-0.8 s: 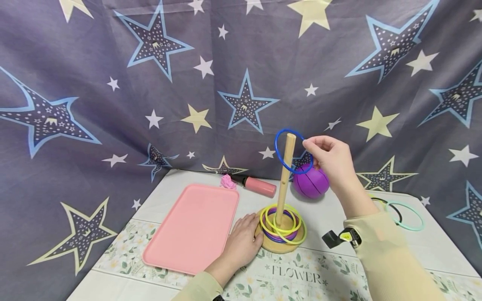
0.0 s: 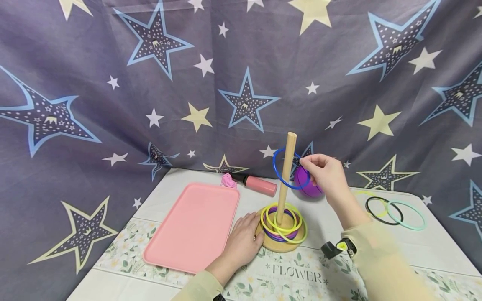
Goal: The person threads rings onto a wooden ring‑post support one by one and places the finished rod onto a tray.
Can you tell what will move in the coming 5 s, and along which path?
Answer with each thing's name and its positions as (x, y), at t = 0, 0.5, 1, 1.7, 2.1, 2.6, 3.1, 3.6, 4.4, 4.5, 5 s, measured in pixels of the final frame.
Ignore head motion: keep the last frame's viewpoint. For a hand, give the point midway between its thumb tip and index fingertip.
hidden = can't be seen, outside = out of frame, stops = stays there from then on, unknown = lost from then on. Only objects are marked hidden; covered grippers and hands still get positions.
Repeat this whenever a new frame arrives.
blue plastic ring: (291, 169) (291, 178) (290, 187) (286, 199) (285, 205) (284, 211) stops
right hand: (296, 161) (296, 172) (293, 181) (290, 191) (289, 197) (289, 203) (291, 205) (296, 203) (328, 208) (333, 208) (348, 207)

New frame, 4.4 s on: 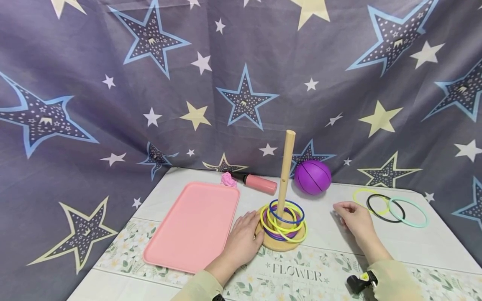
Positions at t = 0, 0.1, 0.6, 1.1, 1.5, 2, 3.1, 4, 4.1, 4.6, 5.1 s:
yellow plastic ring: (371, 201) (371, 201) (371, 201) (371, 201) (372, 201) (358, 205) (342, 213) (343, 219) (342, 219) (345, 215) (338, 200)
right hand: (329, 206) (334, 207) (348, 205) (350, 204) (350, 204) (345, 205) (351, 210) (349, 212) (349, 212) (351, 204) (344, 189)

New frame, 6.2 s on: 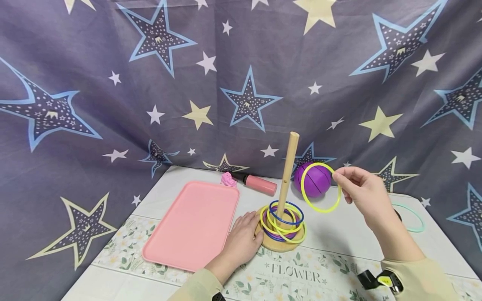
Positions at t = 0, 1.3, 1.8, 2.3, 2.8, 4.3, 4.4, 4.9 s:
yellow plastic ring: (321, 187) (305, 198) (304, 198) (304, 178) (302, 153) (289, 187) (289, 190) (286, 204)
right hand: (327, 175) (311, 186) (309, 186) (308, 167) (308, 144) (296, 179) (295, 182) (293, 194)

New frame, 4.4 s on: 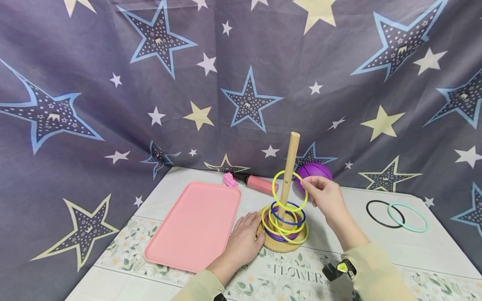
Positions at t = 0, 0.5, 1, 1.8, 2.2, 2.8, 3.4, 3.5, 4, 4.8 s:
yellow plastic ring: (290, 191) (288, 204) (286, 216) stops
right hand: (297, 182) (294, 194) (294, 203) (295, 208) (302, 205) (332, 205) (361, 209) (363, 210) (369, 213) (367, 218)

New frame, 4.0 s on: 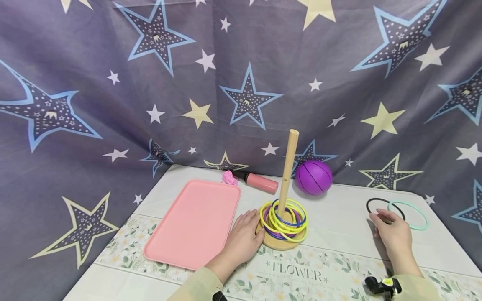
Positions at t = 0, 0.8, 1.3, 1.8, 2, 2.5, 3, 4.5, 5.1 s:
black plastic ring: (386, 212) (383, 214) (377, 214) (376, 214) (377, 213) (380, 208) (372, 205) (348, 161) (325, 146)
right hand: (369, 211) (367, 216) (364, 219) (363, 220) (365, 217) (373, 207) (376, 201) (363, 157) (339, 140)

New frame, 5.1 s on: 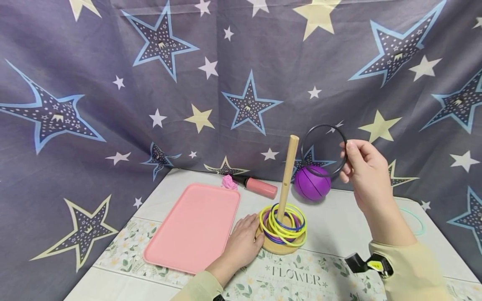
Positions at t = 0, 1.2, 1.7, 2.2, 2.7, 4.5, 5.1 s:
black plastic ring: (325, 150) (294, 155) (291, 168) (288, 182) (285, 193) (287, 216) (290, 218)
right hand: (338, 145) (307, 150) (302, 164) (299, 177) (296, 187) (294, 207) (301, 206)

